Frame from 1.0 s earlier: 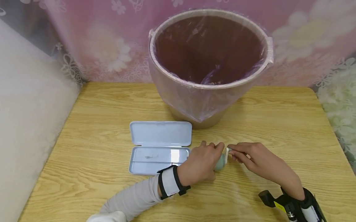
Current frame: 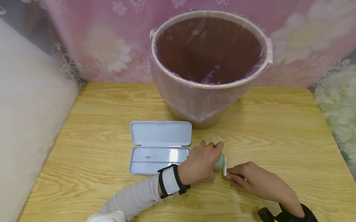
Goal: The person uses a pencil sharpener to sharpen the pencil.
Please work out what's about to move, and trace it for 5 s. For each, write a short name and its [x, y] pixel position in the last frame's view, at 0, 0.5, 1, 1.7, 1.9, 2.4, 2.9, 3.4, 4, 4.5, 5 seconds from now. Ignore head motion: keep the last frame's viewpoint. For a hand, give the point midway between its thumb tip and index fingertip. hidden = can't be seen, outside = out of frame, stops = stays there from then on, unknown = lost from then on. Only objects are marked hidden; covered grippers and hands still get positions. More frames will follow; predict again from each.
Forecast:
white crank handle of the green pencil sharpener: [225, 170] [228, 166] [229, 164] [227, 152] [225, 151] [226, 163] [227, 170] [229, 155] [225, 153] [226, 164] [227, 171]
right hand: [231, 180] [233, 173] [234, 167] [229, 151] [227, 149] [227, 172] [235, 181] [231, 158] [228, 152] [228, 172] [233, 182]

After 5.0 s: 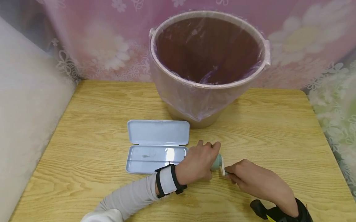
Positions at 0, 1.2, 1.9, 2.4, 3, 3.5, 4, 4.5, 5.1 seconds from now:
white crank handle of the green pencil sharpener: [224, 170] [221, 153] [223, 159] [223, 170] [225, 155] [222, 156] [222, 164] [223, 170] [224, 153]
right hand: [230, 181] [223, 152] [224, 162] [227, 176] [230, 156] [224, 154] [224, 170] [228, 177] [229, 152]

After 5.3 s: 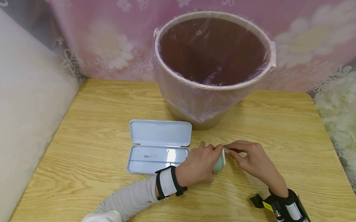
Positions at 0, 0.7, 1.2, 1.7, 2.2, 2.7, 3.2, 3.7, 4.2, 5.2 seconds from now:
white crank handle of the green pencil sharpener: [224, 154] [224, 172] [228, 160] [225, 159] [224, 169] [228, 163] [226, 154] [226, 154] [225, 162] [229, 166]
right hand: [228, 151] [227, 178] [233, 162] [226, 155] [226, 175] [232, 165] [231, 152] [231, 151] [225, 160] [233, 168]

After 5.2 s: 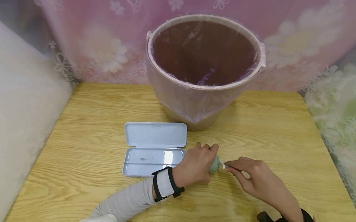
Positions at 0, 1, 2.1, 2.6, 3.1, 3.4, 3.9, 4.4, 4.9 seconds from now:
white crank handle of the green pencil sharpener: [224, 165] [220, 165] [222, 155] [222, 162] [220, 171] [222, 172] [222, 156] stops
right hand: [228, 168] [222, 172] [225, 152] [222, 162] [222, 177] [226, 176] [227, 155] [225, 150] [221, 151]

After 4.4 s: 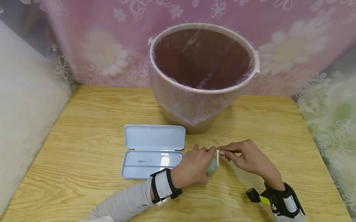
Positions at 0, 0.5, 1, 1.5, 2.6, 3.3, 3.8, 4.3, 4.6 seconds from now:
white crank handle of the green pencil sharpener: [218, 156] [217, 158] [218, 167] [221, 166] [218, 164] [220, 171] [220, 158] [218, 156] [218, 163]
right hand: [222, 152] [218, 153] [219, 172] [225, 168] [218, 165] [224, 177] [226, 158] [221, 152] [219, 160]

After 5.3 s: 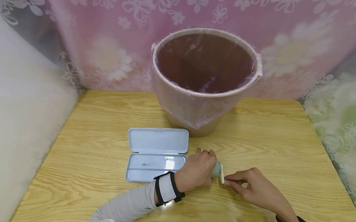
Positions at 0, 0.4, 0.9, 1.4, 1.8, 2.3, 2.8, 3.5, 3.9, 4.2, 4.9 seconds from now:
white crank handle of the green pencil sharpener: [222, 176] [225, 171] [223, 161] [222, 168] [222, 176] [223, 176] [224, 170] [222, 165] [221, 173] [224, 174] [222, 159]
right hand: [225, 182] [231, 173] [227, 159] [223, 173] [225, 183] [227, 183] [229, 172] [222, 164] [223, 180] [228, 180] [225, 156]

